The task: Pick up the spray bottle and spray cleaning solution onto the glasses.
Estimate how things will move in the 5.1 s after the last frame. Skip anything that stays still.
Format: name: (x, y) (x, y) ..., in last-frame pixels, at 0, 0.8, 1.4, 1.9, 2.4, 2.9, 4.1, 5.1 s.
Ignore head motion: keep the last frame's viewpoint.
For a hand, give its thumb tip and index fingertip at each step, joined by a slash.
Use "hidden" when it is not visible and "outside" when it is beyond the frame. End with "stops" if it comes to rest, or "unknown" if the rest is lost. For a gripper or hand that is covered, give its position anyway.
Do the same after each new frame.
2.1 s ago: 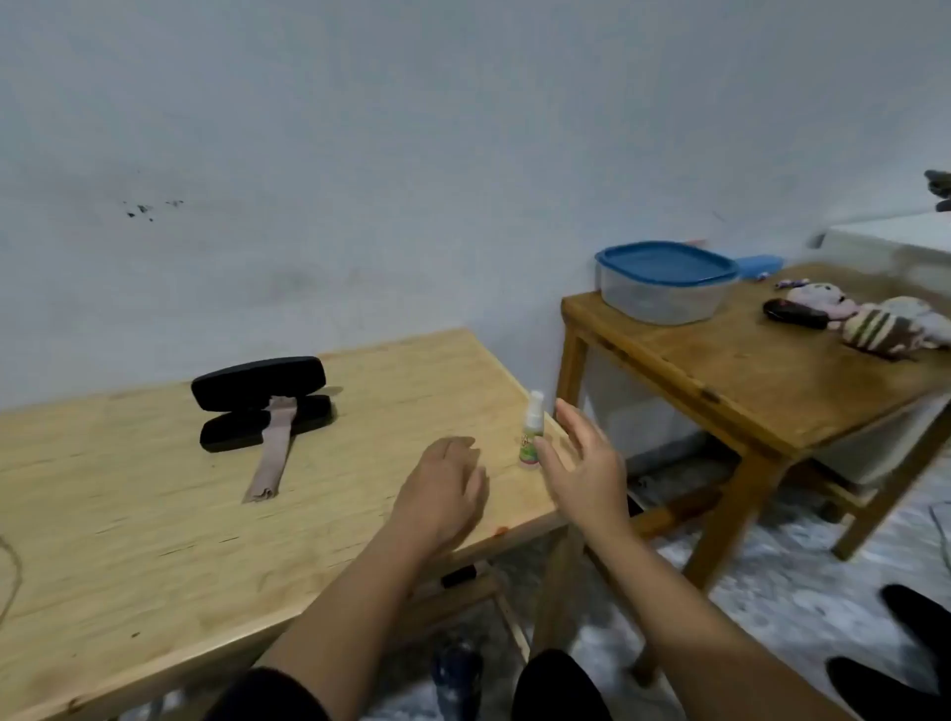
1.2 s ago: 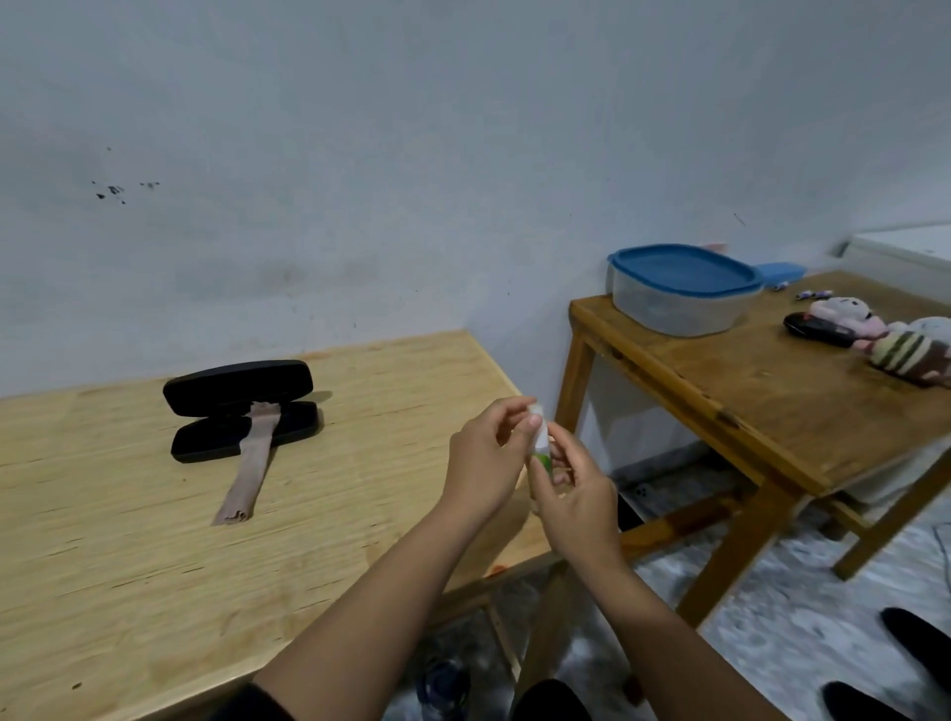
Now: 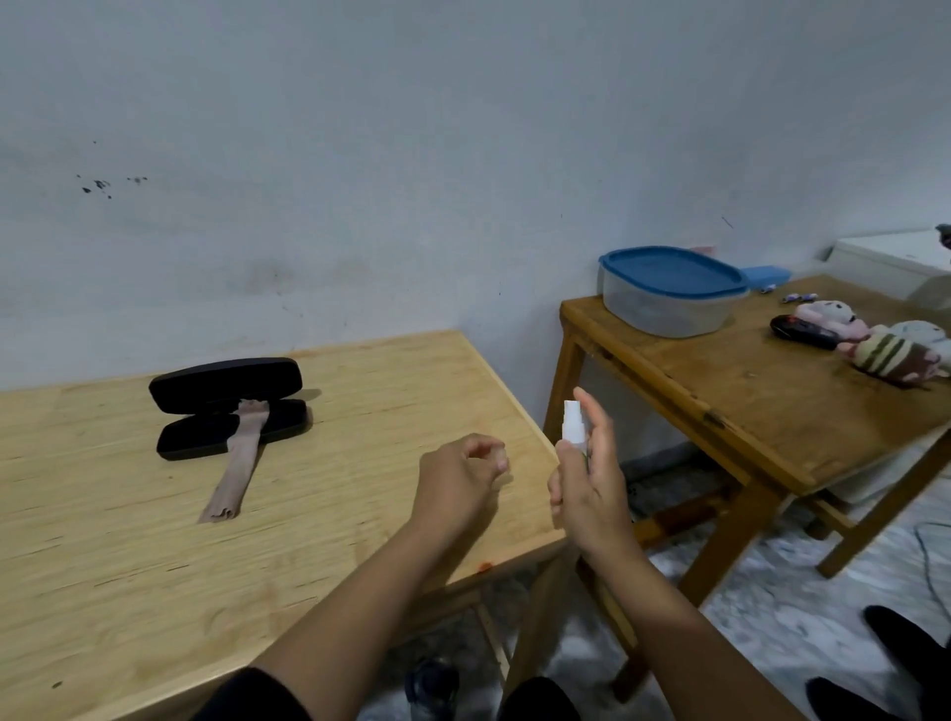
small spray bottle with green label: (575, 436) (551, 444) (449, 426) (150, 454) outside outside outside (72, 509)
clear-framed glasses: outside outside outside outside outside outside (26, 479) (20, 417)
left hand: (500, 451)/(506, 444) (473, 441)/(463, 425) (321, 401)/(295, 407) outside outside outside outside outside
right hand: (564, 431)/(571, 391) (533, 441)/(534, 399) (434, 429)/(423, 377) (147, 466)/(116, 404) outside outside outside (57, 460)/(46, 445)

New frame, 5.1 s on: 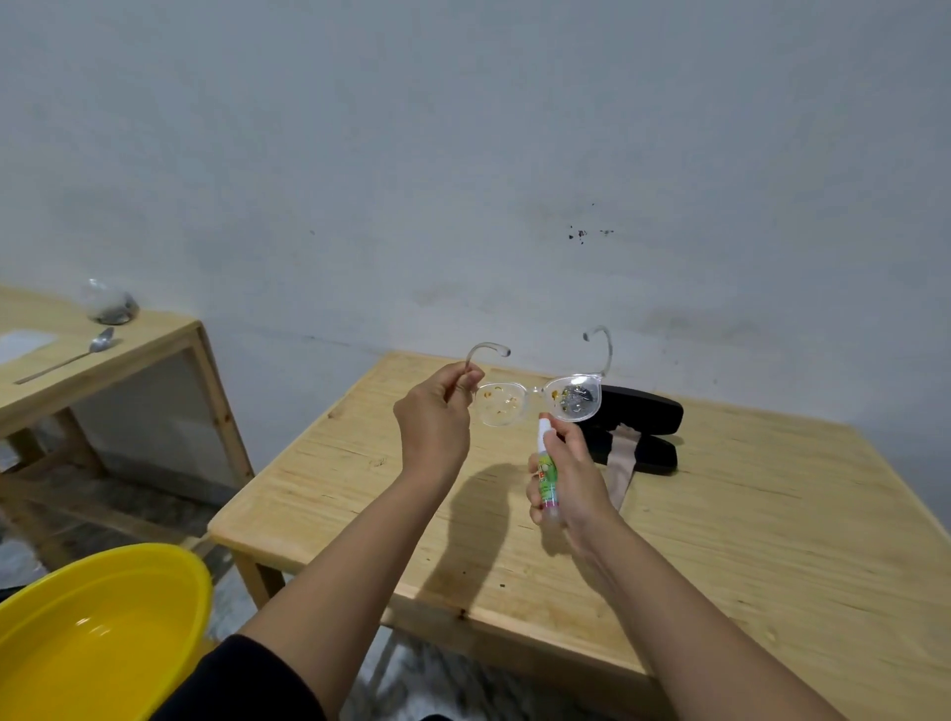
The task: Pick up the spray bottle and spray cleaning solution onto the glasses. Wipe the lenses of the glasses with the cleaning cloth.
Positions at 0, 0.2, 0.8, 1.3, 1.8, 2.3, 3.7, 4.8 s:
small spray bottle with green label: (547, 470) (628, 461) outside outside outside outside stops
clear-framed glasses: (538, 394) (556, 400) (689, 430) (741, 464) (733, 452) (639, 415) (479, 432) (584, 472)
left hand: (464, 372)/(479, 369) (488, 373)/(502, 373) (625, 394)/(634, 395) (684, 420)/(687, 416) (676, 408)/(680, 404) (583, 380)/(589, 377) (431, 405)/(435, 405) (529, 441)/(535, 435)
right hand: (542, 430)/(536, 416) (626, 436)/(621, 409) outside outside outside (850, 485)/(860, 463) (609, 471)/(597, 442) (622, 468)/(623, 464)

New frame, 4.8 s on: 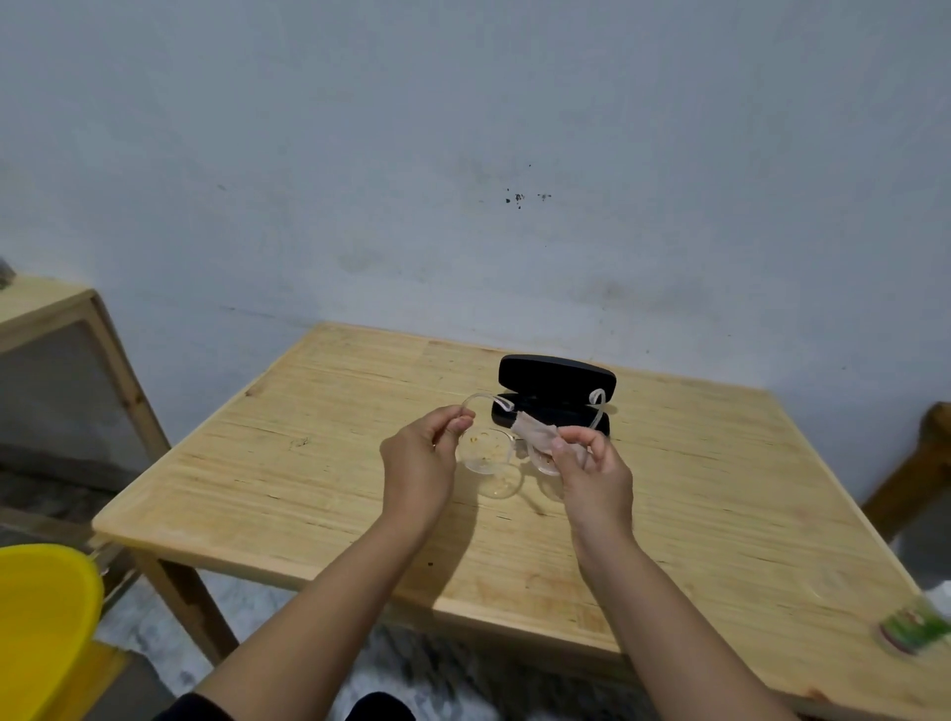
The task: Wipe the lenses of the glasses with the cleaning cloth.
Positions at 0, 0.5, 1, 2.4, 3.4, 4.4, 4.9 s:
right hand: (554, 439)/(555, 434) (569, 455)/(547, 444) (545, 448)/(540, 440) (550, 443)/(555, 428) (562, 438)/(563, 427) (571, 450)/(570, 437) (547, 440)/(543, 426)

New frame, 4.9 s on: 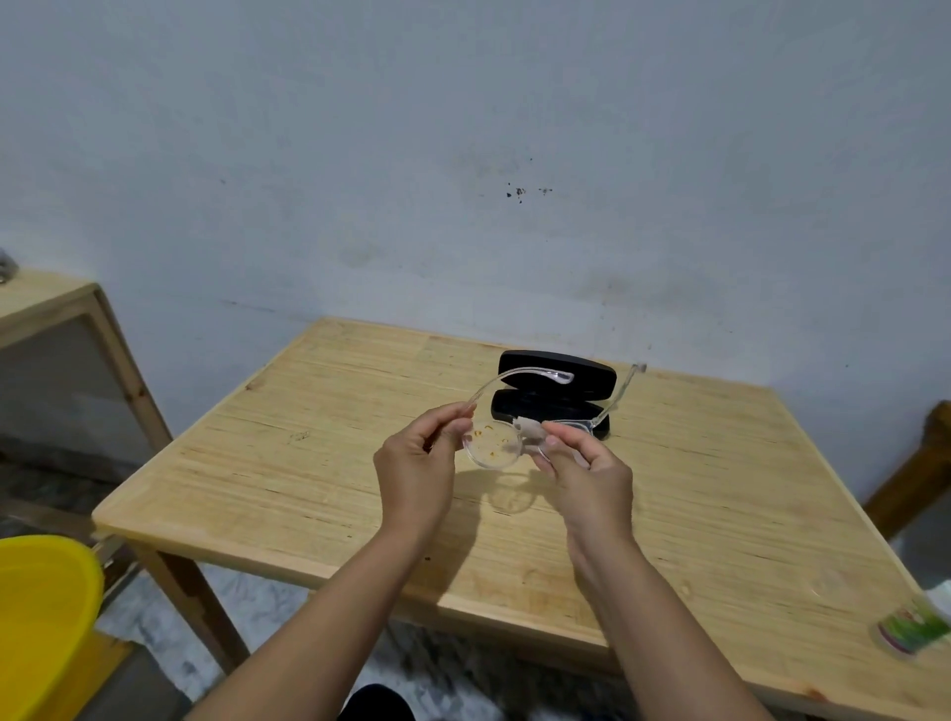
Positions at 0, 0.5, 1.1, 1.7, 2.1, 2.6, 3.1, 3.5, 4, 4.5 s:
clear-framed glasses: (528, 436) (502, 431) (517, 427) (512, 434) (496, 429) (530, 431) (543, 431) (543, 429) (513, 432) (506, 422)
pinkish-beige cleaning cloth: (532, 437) (528, 445) (558, 435) (530, 452) (532, 464) (564, 429) (564, 427) (559, 432) (538, 460) (542, 452)
left hand: (462, 418)/(470, 401) (433, 405)/(445, 392) (446, 405)/(461, 396) (448, 407)/(459, 394) (428, 400)/(444, 389) (461, 419)/(476, 407) (474, 420)/(487, 408) (478, 419)/(488, 406) (443, 403)/(457, 390) (444, 417)/(450, 404)
right hand: (545, 435)/(541, 422) (547, 449)/(533, 443) (578, 435)/(566, 423) (533, 458)/(526, 447) (539, 467)/(528, 466) (575, 422)/(576, 407) (575, 421)/(570, 413) (560, 419)/(557, 421) (547, 461)/(547, 481) (551, 448)/(543, 442)

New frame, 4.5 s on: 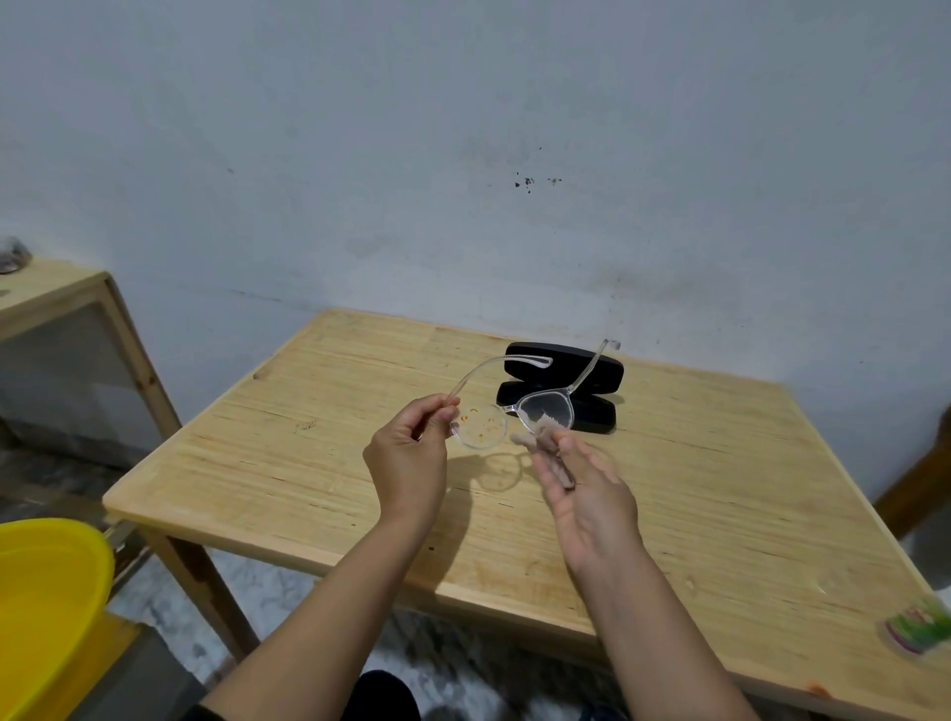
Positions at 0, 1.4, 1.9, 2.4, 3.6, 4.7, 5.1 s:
clear-framed glasses: (511, 413) (534, 431) (541, 433) (551, 439) (524, 422) (521, 419) (541, 420)
pinkish-beige cleaning cloth: (547, 444) (503, 443) (515, 438) (504, 435) (499, 440) (491, 447) (517, 425)
left hand: (449, 408)/(454, 395) (471, 425)/(482, 417) (479, 430)/(490, 422) (483, 430)/(495, 414) (465, 421)/(477, 414) (459, 415)/(466, 406) (483, 435)/(496, 429)
right hand: (556, 440)/(548, 434) (507, 450)/(512, 423) (517, 446)/(502, 424) (508, 436)/(491, 433) (524, 439)/(496, 436) (518, 436)/(491, 435) (530, 432)/(514, 402)

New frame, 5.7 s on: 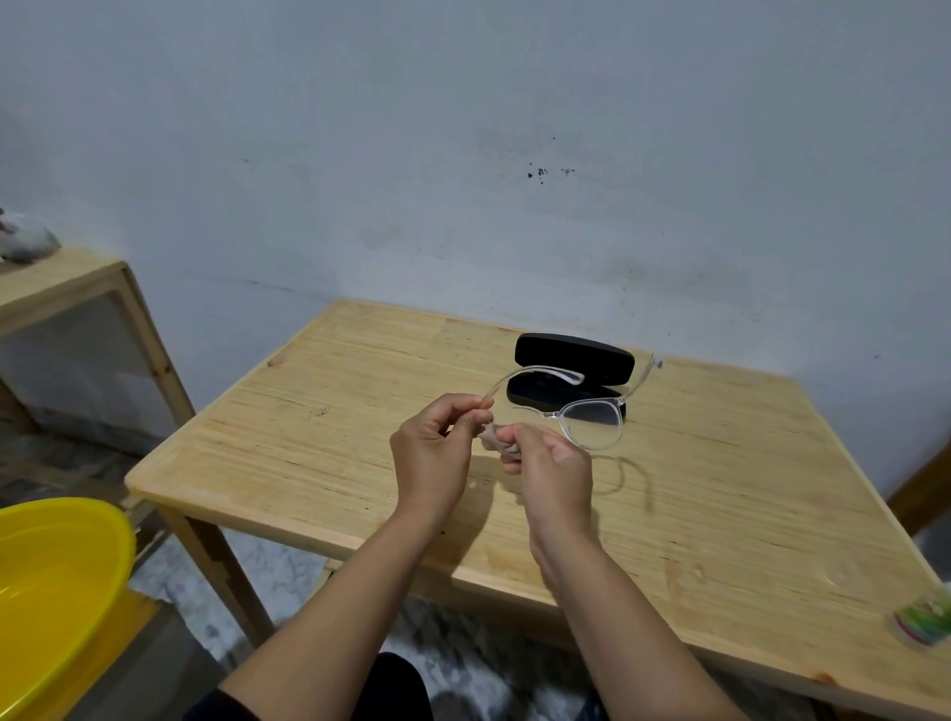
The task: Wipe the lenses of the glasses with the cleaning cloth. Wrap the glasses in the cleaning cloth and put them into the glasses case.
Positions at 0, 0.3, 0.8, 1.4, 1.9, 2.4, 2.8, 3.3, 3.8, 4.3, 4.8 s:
clear-framed glasses: (551, 416) (552, 407) (526, 410) (382, 355) (337, 398) (337, 399) (354, 397) stops
pinkish-beige cleaning cloth: (501, 439) (523, 417) (472, 433) (477, 451) (472, 468) (470, 471) (494, 454) (578, 462) (597, 442) (594, 466) (631, 426)
left hand: (484, 411)/(493, 401) (483, 408)/(494, 401) (458, 409)/(467, 399) (302, 380)/(305, 368) (274, 414)/(282, 402) (277, 425)/(288, 397) (376, 402)/(384, 386) (550, 443)/(563, 432) (583, 407)/(592, 410) (604, 397)/(605, 399) (637, 357)/(642, 358)
right hand: (511, 430)/(491, 436) (539, 423)/(519, 405) (480, 424)/(466, 425) (487, 445)/(476, 445) (477, 460)/(466, 465) (476, 464)/(461, 471) (504, 452)/(508, 428) (583, 432)/(571, 435) (586, 429)/(587, 423) (610, 408)/(605, 398) (646, 354)/(648, 352)

